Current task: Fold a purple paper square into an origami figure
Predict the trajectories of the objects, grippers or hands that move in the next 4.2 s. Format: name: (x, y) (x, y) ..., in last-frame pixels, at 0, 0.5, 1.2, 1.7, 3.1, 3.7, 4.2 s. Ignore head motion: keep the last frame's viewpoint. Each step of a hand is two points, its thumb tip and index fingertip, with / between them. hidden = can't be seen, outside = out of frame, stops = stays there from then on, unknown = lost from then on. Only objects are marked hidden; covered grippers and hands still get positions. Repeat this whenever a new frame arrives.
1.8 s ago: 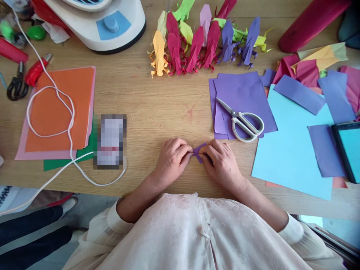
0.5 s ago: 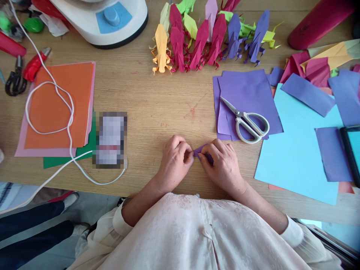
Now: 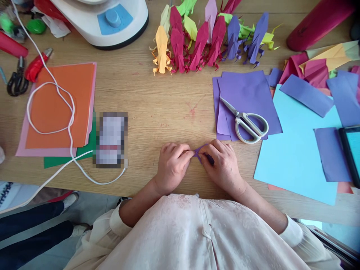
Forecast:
left hand: (190, 155)/(195, 154) (188, 164)/(197, 155) (187, 166)/(199, 157) (188, 164)/(198, 156) (191, 167)/(200, 156) (191, 168)/(204, 156) (188, 155)/(201, 146)
right hand: (201, 153)/(201, 156) (201, 153)/(202, 156) (212, 153)/(208, 157) (211, 153)/(208, 157) (212, 154)/(207, 157) (215, 153)/(210, 156) (215, 153)/(210, 156)

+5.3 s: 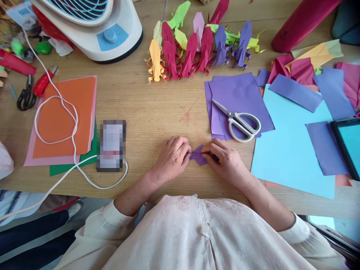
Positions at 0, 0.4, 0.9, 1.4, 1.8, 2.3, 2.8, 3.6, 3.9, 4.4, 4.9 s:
folded purple origami paper: (199, 154) (198, 154) (198, 154) (201, 153) (203, 159) (204, 164) (205, 159) (198, 155) stops
left hand: (188, 152)/(189, 154) (188, 151)/(189, 151) (188, 152)/(188, 149) (195, 153)/(195, 151) (196, 157)/(197, 157) (204, 155)/(201, 149) (209, 154)/(207, 143) (194, 155)/(197, 147) (195, 154)/(199, 157) (197, 159)/(199, 161) (198, 157)/(201, 158)
right hand: (206, 153)/(202, 156) (207, 153)/(199, 156) (206, 154)/(195, 153) (204, 154)/(198, 145) (205, 157)/(201, 155) (203, 164)/(204, 164) (209, 157)/(210, 160) (212, 151)/(205, 148) (210, 151)/(204, 151) (210, 157)/(205, 160) (208, 156)/(205, 158)

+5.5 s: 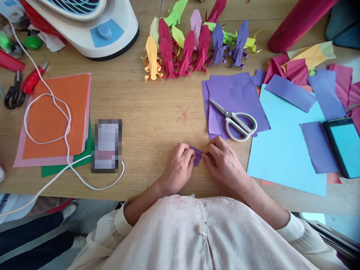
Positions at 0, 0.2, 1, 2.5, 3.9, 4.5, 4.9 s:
folded purple origami paper: (197, 154) (197, 154) (198, 153) (197, 155) (202, 155) (204, 153) (197, 149)
left hand: (194, 156)/(195, 158) (195, 155)/(196, 156) (196, 154)/(195, 157) (193, 155)/(194, 156) (202, 155)/(201, 157) (198, 152)/(201, 155) (190, 150)/(194, 151)
right hand: (206, 153)/(204, 157) (206, 153)/(205, 155) (206, 152)/(207, 155) (211, 160)/(201, 158) (214, 157)/(207, 150) (216, 156)/(210, 148) (195, 155)/(195, 156)

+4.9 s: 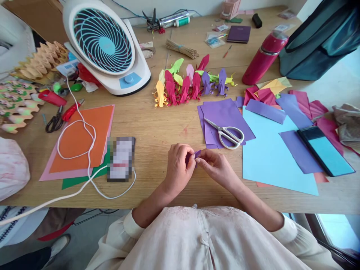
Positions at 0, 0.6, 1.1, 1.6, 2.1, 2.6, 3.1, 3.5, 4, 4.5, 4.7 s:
left hand: (191, 155)/(194, 156) (194, 154)/(193, 154) (198, 154)/(192, 157) (201, 151)/(194, 154) (200, 147)/(192, 151) (193, 140)/(190, 150) (196, 146)/(188, 151) (196, 149)/(189, 153) (193, 145)/(187, 151) stops
right hand: (196, 159)/(196, 161) (196, 157)/(196, 160) (194, 159)/(196, 162) (196, 155)/(199, 161) (194, 154)/(196, 157) (193, 155)/(197, 158) (192, 153)/(199, 156) (193, 151)/(199, 155) (190, 152)/(196, 155) stops

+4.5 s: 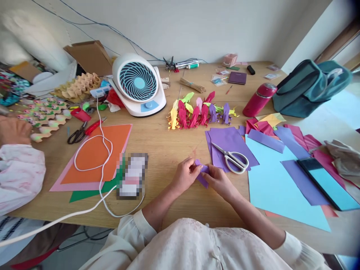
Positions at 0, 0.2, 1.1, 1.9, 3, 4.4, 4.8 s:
folded purple origami paper: (202, 173) (202, 174) (203, 173) (204, 179) (203, 182) (201, 187) (201, 187)
left hand: (201, 166)/(196, 171) (202, 166)/(196, 172) (202, 167)/(196, 173) (205, 170)/(202, 173) (205, 171)/(204, 175) (207, 176)/(208, 180) (206, 176)/(207, 180)
right hand: (200, 173)/(204, 176) (200, 174)/(204, 177) (201, 174)/(206, 179) (205, 178)/(202, 184) (206, 169)/(207, 170) (208, 172)/(208, 171) (207, 173)/(207, 170)

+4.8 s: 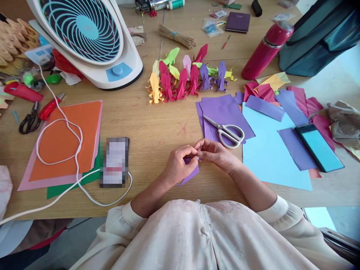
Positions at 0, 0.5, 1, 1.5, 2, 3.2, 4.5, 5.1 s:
folded purple origami paper: (191, 169) (193, 166) (190, 162) (190, 166) (196, 150) (193, 150) (193, 142) (194, 139)
left hand: (197, 156)/(198, 161) (198, 153)/(198, 158) (194, 147)/(194, 148) (191, 146)/(188, 152) (194, 147)/(189, 145) (192, 145)/(190, 144) (195, 150)/(192, 154) (195, 149)/(188, 158)
right hand: (197, 154)/(197, 150) (203, 146)/(200, 143) (192, 158)/(196, 159) (192, 160)/(196, 161) (201, 150)/(202, 152) (198, 145)/(200, 148) stops

